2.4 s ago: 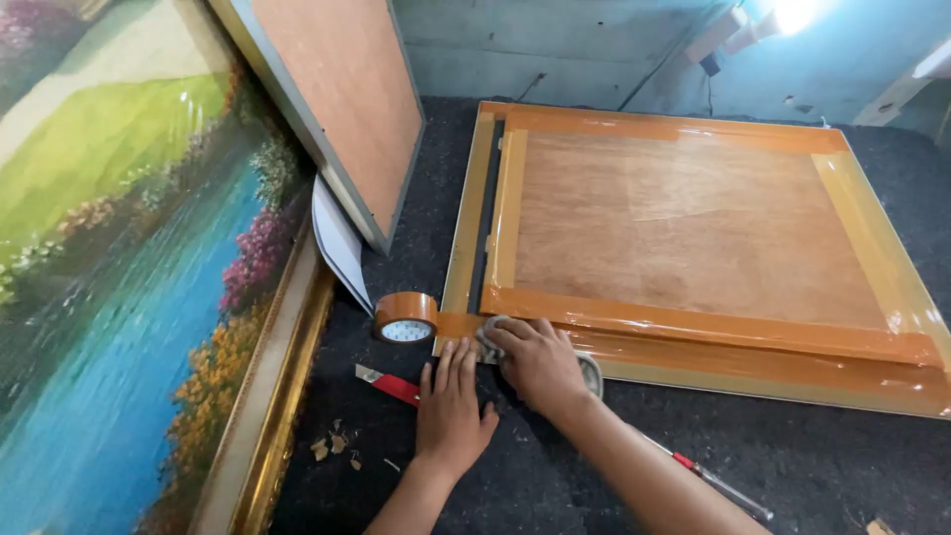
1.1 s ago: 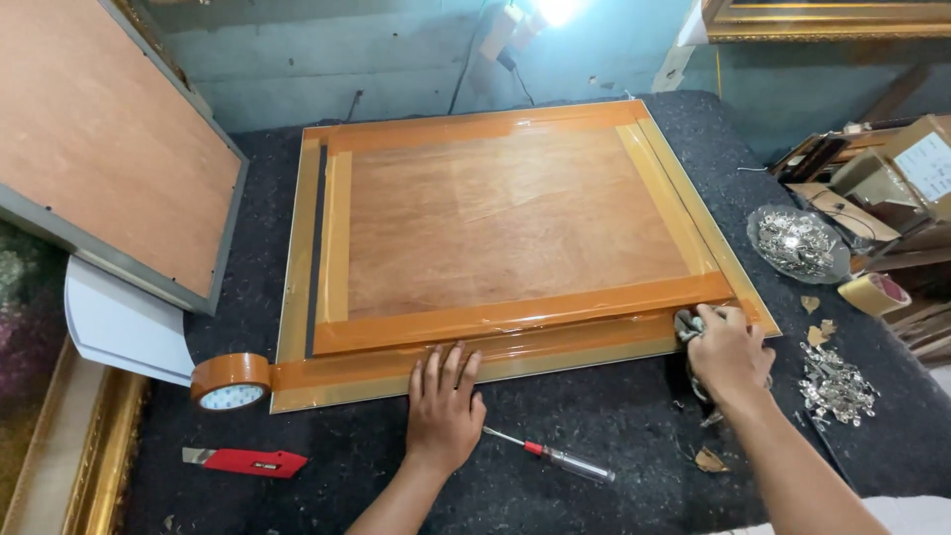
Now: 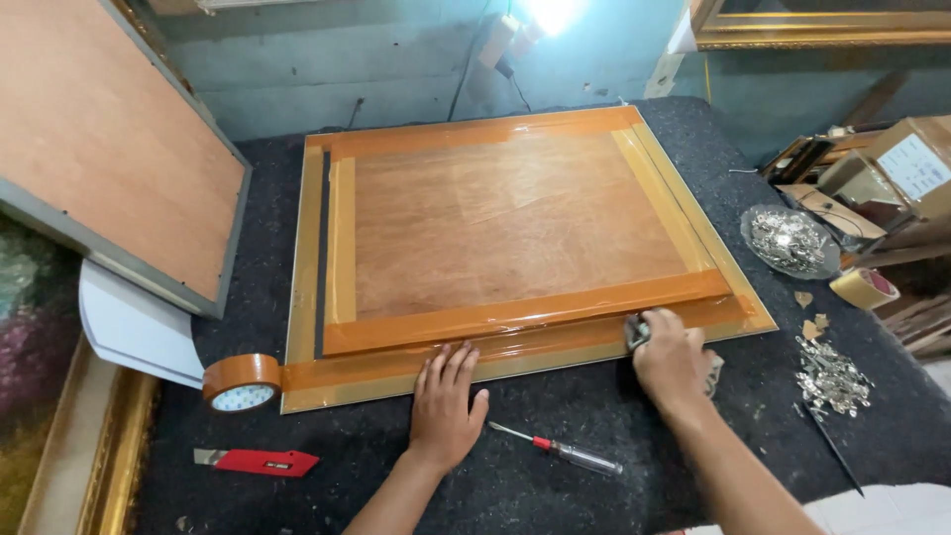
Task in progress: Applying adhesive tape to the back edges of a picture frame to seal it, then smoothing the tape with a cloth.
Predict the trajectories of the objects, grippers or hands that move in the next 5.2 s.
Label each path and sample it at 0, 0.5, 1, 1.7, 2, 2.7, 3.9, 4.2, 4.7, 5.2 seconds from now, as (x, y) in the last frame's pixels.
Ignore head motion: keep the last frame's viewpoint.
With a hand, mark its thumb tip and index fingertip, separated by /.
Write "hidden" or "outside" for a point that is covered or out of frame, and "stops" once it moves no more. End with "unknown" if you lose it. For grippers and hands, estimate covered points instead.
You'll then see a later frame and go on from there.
brown tape roll: (242, 382) (239, 381) (282, 353) (385, 332) (412, 327) (458, 270) (344, 354) (353, 366) (364, 367) (365, 368)
grey cloth: (654, 342) (478, 378) (471, 384) (422, 471) (422, 471) (563, 388) (675, 362) (680, 353) (643, 338) (696, 342)
left hand: (486, 390)/(477, 352) (288, 387)/(193, 379) (296, 349)/(262, 356) (332, 338)/(380, 328) (365, 311)/(376, 304) (419, 251)/(455, 260) (374, 342)/(321, 350) (388, 354)/(324, 360) (409, 352)/(333, 359) (409, 353)/(335, 361)
right hand: (650, 341)/(646, 315) (450, 390)/(425, 360) (466, 385)/(447, 352) (401, 390)/(401, 355) (400, 398)/(404, 352) (589, 349)/(569, 345) (694, 314)/(696, 322) (692, 316)/(698, 316) (629, 340)/(627, 319) (696, 327)/(693, 304)

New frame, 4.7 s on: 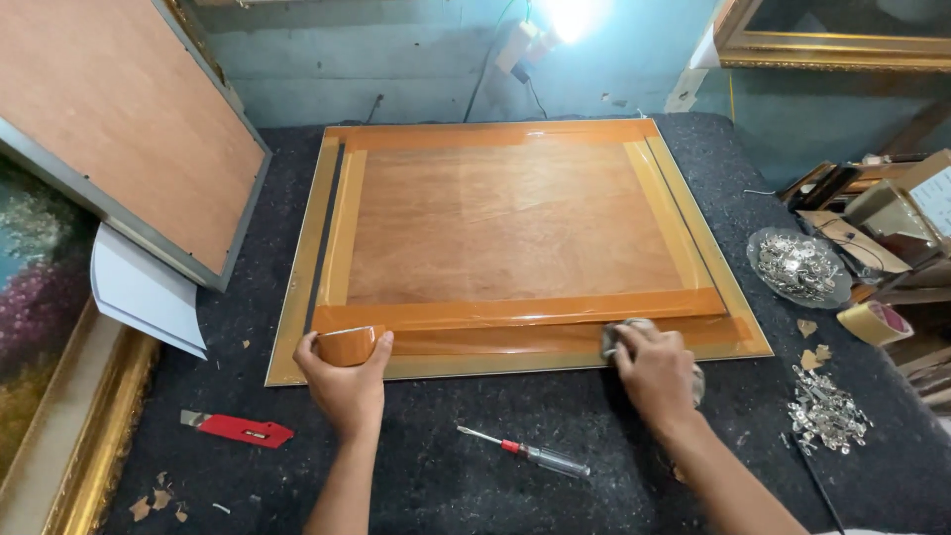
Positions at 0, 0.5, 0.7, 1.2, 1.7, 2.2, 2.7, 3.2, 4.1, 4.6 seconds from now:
brown tape roll: (346, 346) (348, 347) (345, 347) (386, 277) (333, 249) (323, 345) (337, 343) (334, 344) (219, 343) (264, 355)
grey cloth: (632, 348) (687, 358) (661, 349) (625, 359) (678, 360) (661, 357) (614, 356) (673, 353) (567, 359) (565, 356)
left hand: (389, 335)/(317, 334) (390, 337)/(319, 337) (390, 341)/(310, 326) (376, 243)/(370, 246) (298, 212)/(312, 225) (365, 337)/(302, 331) (377, 336)/(312, 327) (374, 335)/(308, 329) (248, 332)/(247, 340) (281, 341)/(258, 347)
right hand: (617, 349)/(618, 328) (688, 342)/(689, 320) (662, 345)/(658, 328) (630, 345)/(625, 328) (692, 342)/(694, 323) (669, 342)/(672, 321) (617, 354)/(612, 328) (677, 348)/(672, 325) (563, 362)/(555, 340) (562, 358)/(555, 336)

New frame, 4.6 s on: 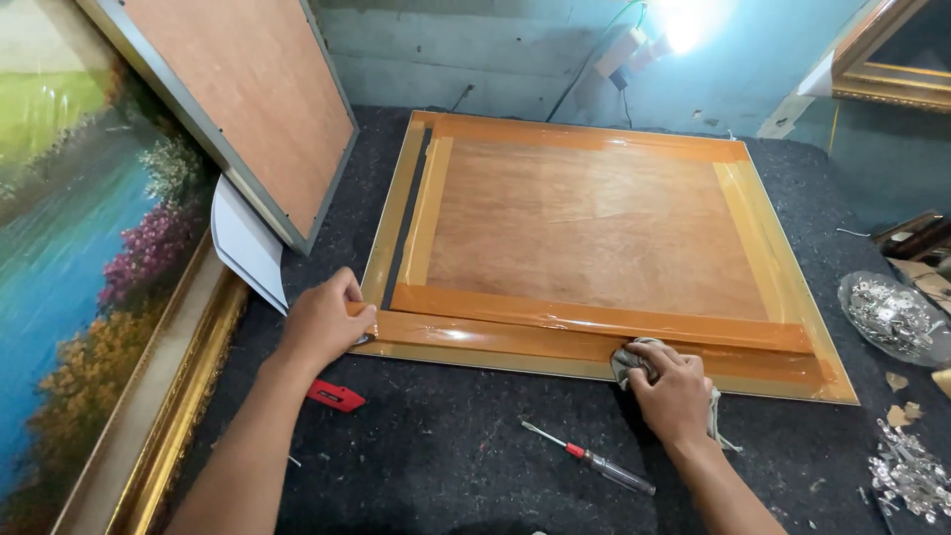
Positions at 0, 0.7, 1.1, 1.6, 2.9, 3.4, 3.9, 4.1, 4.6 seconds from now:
brown tape roll: (357, 318) (440, 243) (379, 325) (401, 316) (390, 317) (315, 321) (312, 311) stops
grey cloth: (639, 367) (680, 374) (663, 375) (656, 369) (573, 369) (569, 364) (567, 363) (567, 362) (553, 359)
left hand: (373, 308)/(353, 310) (400, 207)/(395, 217) (393, 298)/(372, 303) (413, 299)/(394, 301) (409, 296)/(388, 290) (338, 304)/(318, 299) (339, 300)/(328, 294) (340, 300)/(335, 293) (332, 294)/(340, 296)
right hand: (635, 368)/(629, 345) (712, 351)/(707, 331) (677, 365)/(673, 343) (665, 363)/(659, 341) (563, 362)/(550, 343) (561, 361)/(550, 344) (561, 361)/(551, 344) (562, 361)/(551, 343) (549, 365)/(534, 340)

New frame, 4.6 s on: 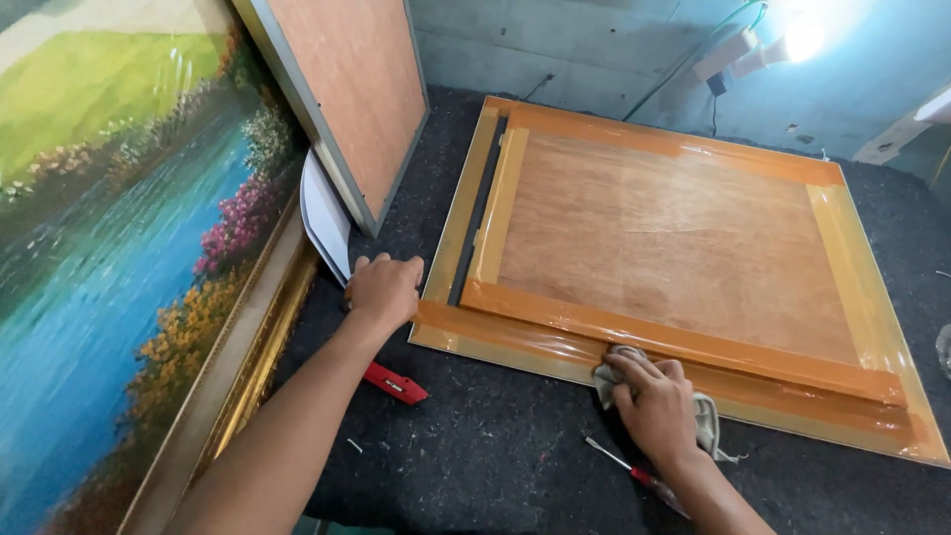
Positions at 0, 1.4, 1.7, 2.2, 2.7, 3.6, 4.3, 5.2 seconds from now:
grey cloth: (627, 380) (861, 445) (697, 394) (497, 340) (527, 355) (718, 417) (878, 454) (866, 448)
left hand: (405, 285)/(412, 288) (539, 390)/(535, 349) (512, 395)/(497, 345) (465, 389)/(453, 340) (450, 407)/(449, 344) (490, 401)/(466, 344) (729, 429)/(710, 375) (848, 477)/(870, 413)
right hand: (622, 386)/(608, 358) (872, 436)/(885, 412) (682, 410)/(667, 378) (476, 358)/(463, 327) (515, 367)/(500, 337) (725, 397)/(737, 376) (909, 432)/(906, 412) (885, 458)/(867, 422)

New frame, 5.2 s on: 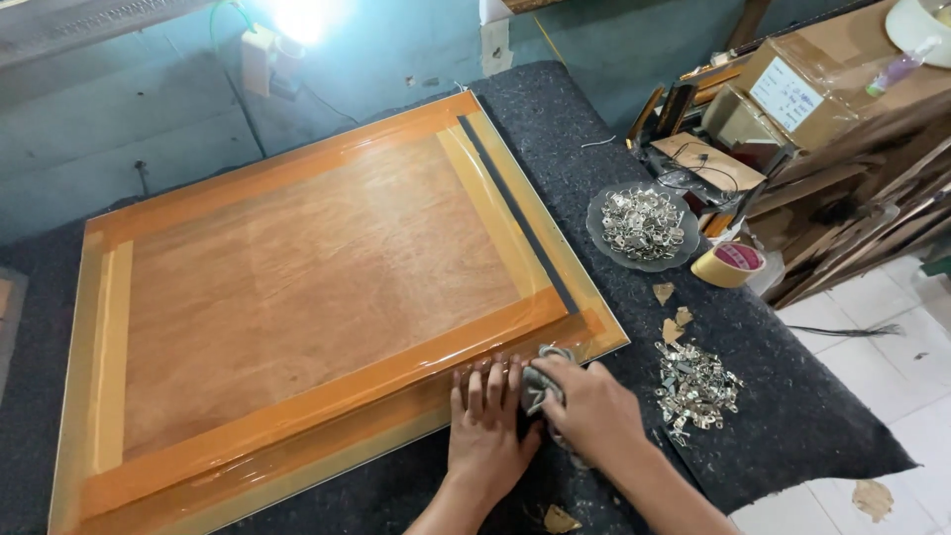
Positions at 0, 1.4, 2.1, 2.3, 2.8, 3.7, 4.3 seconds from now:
grey cloth: (547, 383) outside outside outside outside outside outside
left hand: (542, 424)/(516, 360) outside outside outside outside outside outside
right hand: (549, 393)/(533, 361) outside outside outside outside outside outside

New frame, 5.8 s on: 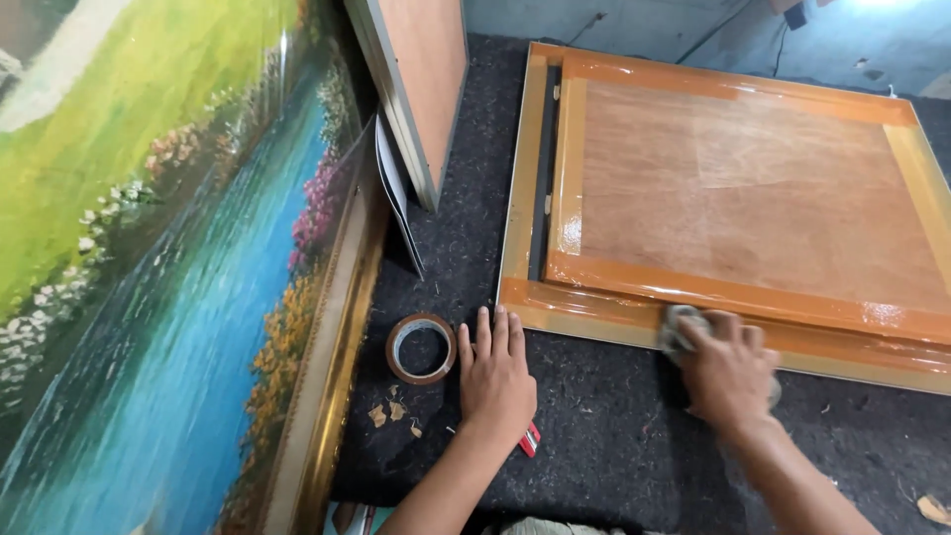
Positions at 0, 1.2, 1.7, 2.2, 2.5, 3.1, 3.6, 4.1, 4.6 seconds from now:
grey cloth: (694, 336) (577, 318) (922, 370) (927, 394) outside (943, 383) (909, 381) (689, 328) (592, 314)
left hand: (527, 370)/(514, 313) (534, 374)/(516, 316) (723, 387)/(701, 334) (883, 414)/(896, 349) (879, 415)/(904, 351) (873, 414)/(896, 349) (730, 398)/(744, 347) (571, 379)/(547, 347) (457, 376)/(459, 358)
right hand: (689, 364)/(676, 324) (571, 324)/(546, 312) (929, 386)/(905, 363) (894, 397)/(883, 366) outside (931, 399)/(924, 359) (871, 382)/(855, 349) (625, 333)/(608, 306) (522, 317)/(505, 292)

